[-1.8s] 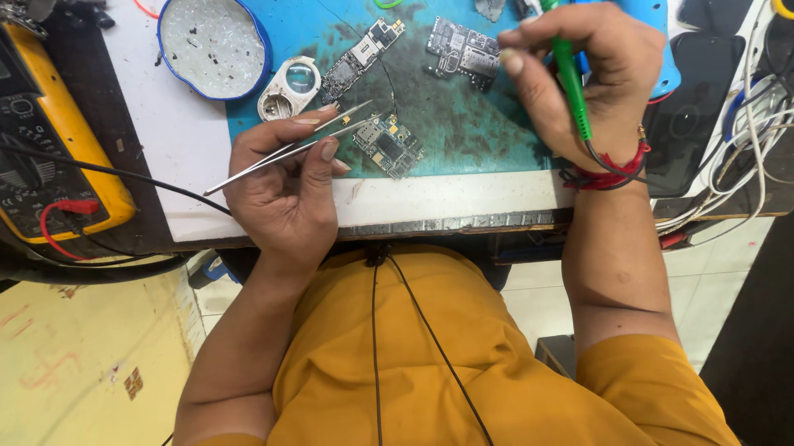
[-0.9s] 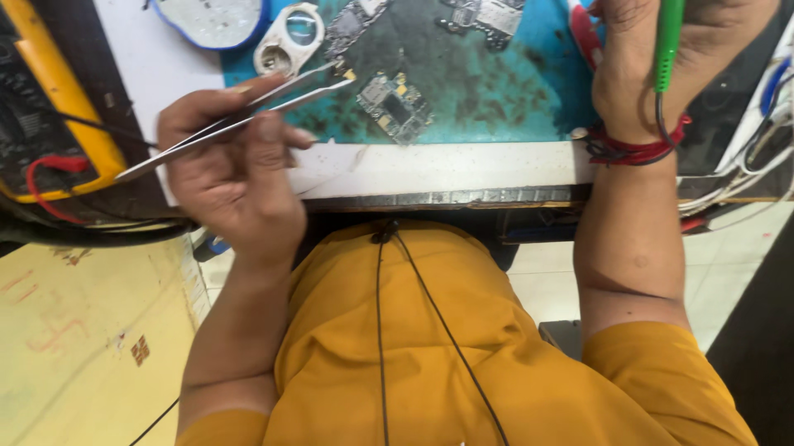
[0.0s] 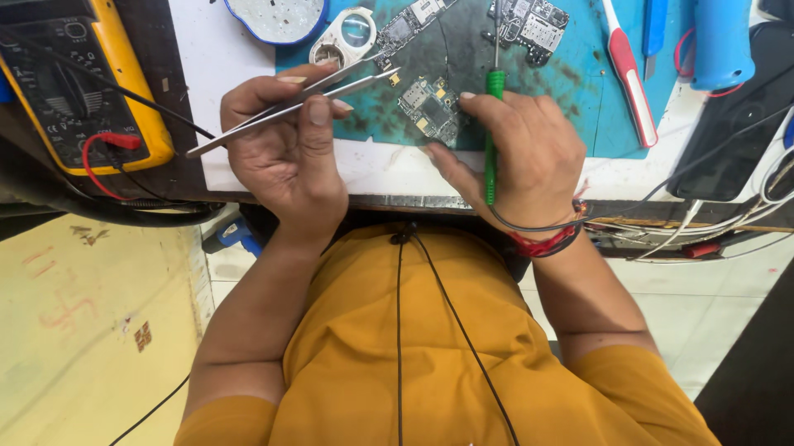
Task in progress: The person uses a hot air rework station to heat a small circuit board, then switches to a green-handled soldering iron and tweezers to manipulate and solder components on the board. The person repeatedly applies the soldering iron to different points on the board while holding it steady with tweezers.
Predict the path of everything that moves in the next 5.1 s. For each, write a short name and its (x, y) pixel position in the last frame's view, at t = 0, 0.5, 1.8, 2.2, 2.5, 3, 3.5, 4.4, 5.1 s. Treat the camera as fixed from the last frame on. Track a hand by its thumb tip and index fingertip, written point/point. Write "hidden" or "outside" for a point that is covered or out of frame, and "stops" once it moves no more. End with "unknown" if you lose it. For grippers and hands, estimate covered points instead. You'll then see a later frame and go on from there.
metal tweezers: (288, 109) (294, 112) (280, 116) (281, 115) (317, 118) (335, 126) (345, 130) (342, 132) (338, 132)
green-handled soldering iron: (494, 105) (602, 95) (508, 92) (520, 88) (545, 103) (506, 174) (499, 172) (702, 129) (736, 102)
small green circuit board: (429, 109) (515, 79) (444, 93) stops
red and white toothbrush: (624, 62) (624, 62) (624, 62) (624, 62) (624, 62) (624, 62) (624, 62) (624, 62) (663, 37)
left hand: (320, 101)/(294, 95) (328, 106)/(300, 99) (313, 109)/(284, 102) (314, 106)/(285, 99) (361, 113)/(340, 105) (375, 120)/(358, 110) stops
right hand: (431, 144)/(468, 94) (512, 100)/(579, 77) (443, 129)/(484, 88) (445, 127)/(496, 85) (528, 159)/(568, 88) (490, 160)/(508, 153) (481, 157)/(499, 153) (676, 112)/(716, 95) (687, 82)/(740, 66)

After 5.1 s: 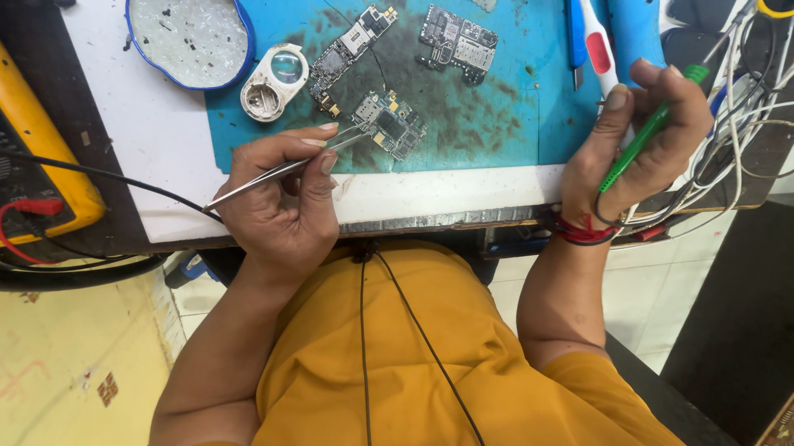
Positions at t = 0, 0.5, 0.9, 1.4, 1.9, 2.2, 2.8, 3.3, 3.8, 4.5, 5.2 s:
green-handled soldering iron: (670, 109) (606, 126) (521, 57) (594, 50) (643, 83) (581, 104) (570, 73) (644, 71) (541, 108) (514, 123) (594, 111)
black circuit board with metal shields: (458, 43) (458, 43) (459, 42) (499, 31) (558, 32) (511, 45) (521, 50) (500, 43) stops
red and white toothbrush: (598, 52) (566, 57) stops
left hand: (330, 153)/(307, 151) (335, 152)/(313, 150) (335, 156)/(310, 149) (334, 155)/(308, 147) (334, 155)/(308, 151) (335, 155)/(309, 147) (336, 156)/(311, 151) (334, 155)/(309, 144) (334, 152)/(308, 145) (320, 154)/(290, 148) (337, 160)/(310, 150)
right hand: (625, 90)/(670, 75) (568, 118)/(582, 86) (472, 87)/(497, 49) (552, 30)/outside (578, 55)/(633, 41) (539, 65)/(571, 52) (518, 55)/(543, 49) (668, 135)/(682, 34) (478, 137)/(537, 80) (433, 180)/(502, 84) (646, 123)/(593, 100)

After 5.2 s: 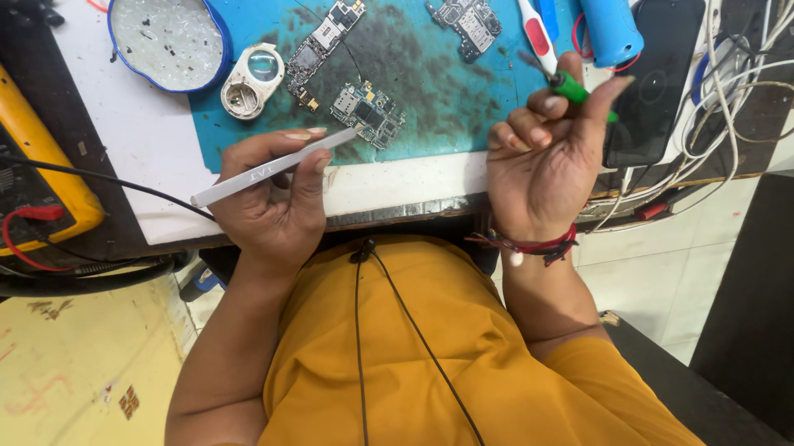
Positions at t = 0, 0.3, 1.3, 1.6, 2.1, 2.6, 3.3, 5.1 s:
metal tweezers: (277, 166) (275, 166) (271, 165) (274, 166) (271, 169) (254, 165) stops
green-handled soldering iron: (571, 89) (555, 80) (518, 72) (531, 85) (445, 115) (489, 79) (437, 101) hidden
left hand: (319, 154)/(292, 147) (318, 150)/(293, 138) (315, 153)/(289, 138) (317, 154)/(292, 144) (312, 152)/(285, 140) (292, 151)/(263, 143) (285, 149)/(253, 132) (316, 146)/(314, 144)
right hand: (623, 96)/(568, 78) (604, 84)/(561, 77) (578, 85)/(550, 84) (584, 87)/(562, 95) (414, 151)/(413, 113) (452, 100)/(468, 75) (403, 146)/(407, 82) unknown

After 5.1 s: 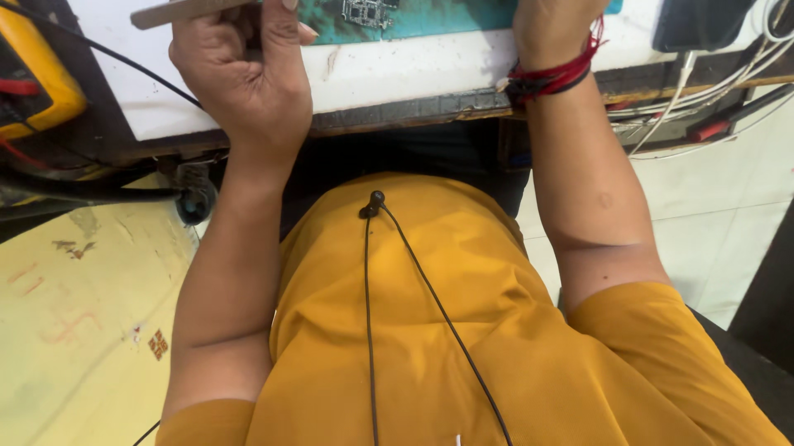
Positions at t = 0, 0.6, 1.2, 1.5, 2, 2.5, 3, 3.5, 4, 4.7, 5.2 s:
metal tweezers: (205, 6) outside outside outside outside outside outside outside outside outside outside
green-handled soldering iron: hidden hidden (477, 21) (465, 20) (463, 22) (460, 19) (456, 19) outside outside outside outside

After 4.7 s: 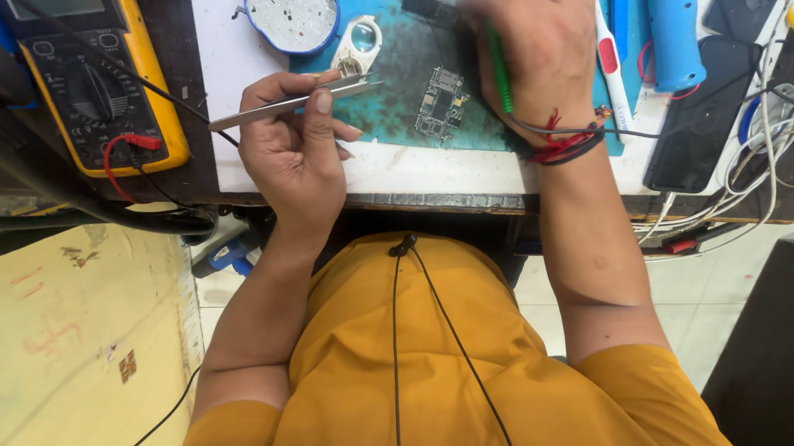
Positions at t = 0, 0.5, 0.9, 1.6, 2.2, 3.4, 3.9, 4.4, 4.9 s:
metal tweezers: (294, 104) (296, 88) (285, 89) (297, 102) (309, 108) (321, 107) (308, 110) (308, 116) (313, 119)
green-handled soldering iron: (496, 50) (552, 36) (510, 95) (582, 92) (533, 77) (553, 103) (513, 123) (520, 126) (528, 125)
small green circuit board: (442, 104) (442, 104) (466, 107) (471, 95) (475, 94) (504, 100) (470, 112) (387, 106) (387, 106)
long narrow circuit board: (434, 11) (481, 7) stops
left hand: (326, 94)/(315, 89) (324, 78)/(316, 67) (309, 83)/(299, 79) (324, 93)/(309, 86) (339, 100)/(322, 95) (351, 99)/(336, 93) (333, 100)/(324, 93) (335, 105)/(324, 100) (342, 110)/(330, 105)
right hand: (500, 28)/(474, 16) (502, 8)/outside (474, 104)/(488, 73) (552, 90)/(567, 71) (465, 93)/(516, 60) (535, 100)/(548, 104) (476, 110)/(489, 114) (453, 153)/(499, 116) (473, 145)/(505, 113)

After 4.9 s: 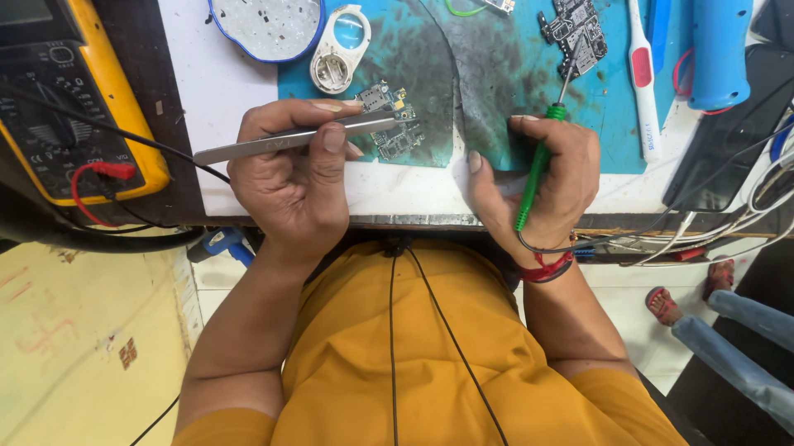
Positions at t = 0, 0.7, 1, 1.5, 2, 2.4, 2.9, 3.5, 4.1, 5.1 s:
metal tweezers: (304, 139) (310, 140) (311, 139) (299, 142) (309, 164) (356, 162) (396, 154) (365, 163) (328, 203) (357, 160)
green-handled soldering iron: (547, 139) (548, 138) (544, 138) (536, 173) (533, 164) (538, 155) (540, 151) (534, 150) (546, 144) (552, 142)
small green circuit board: (390, 121) (390, 121) (390, 121) (390, 121) (390, 121) (390, 121) (430, 113) (454, 118) stops
left hand: (338, 128)/(324, 120) (346, 130)/(335, 126) (350, 129)/(335, 125) (331, 128)/(317, 124) (332, 152)/(344, 148) (409, 175)/(349, 85) (432, 156)/(401, 88) (408, 140)/(396, 110) (382, 171)/(358, 138) (419, 147)/(406, 110)
right hand: (483, 156)/(524, 125) (479, 161)/(537, 128) (473, 164)/(525, 126) (526, 159)/(536, 152) (524, 152)/(535, 145) (531, 146)/(541, 136) (533, 142)/(543, 133) (528, 142)/(537, 130) (536, 134)/(547, 120) (541, 130)/(556, 119)

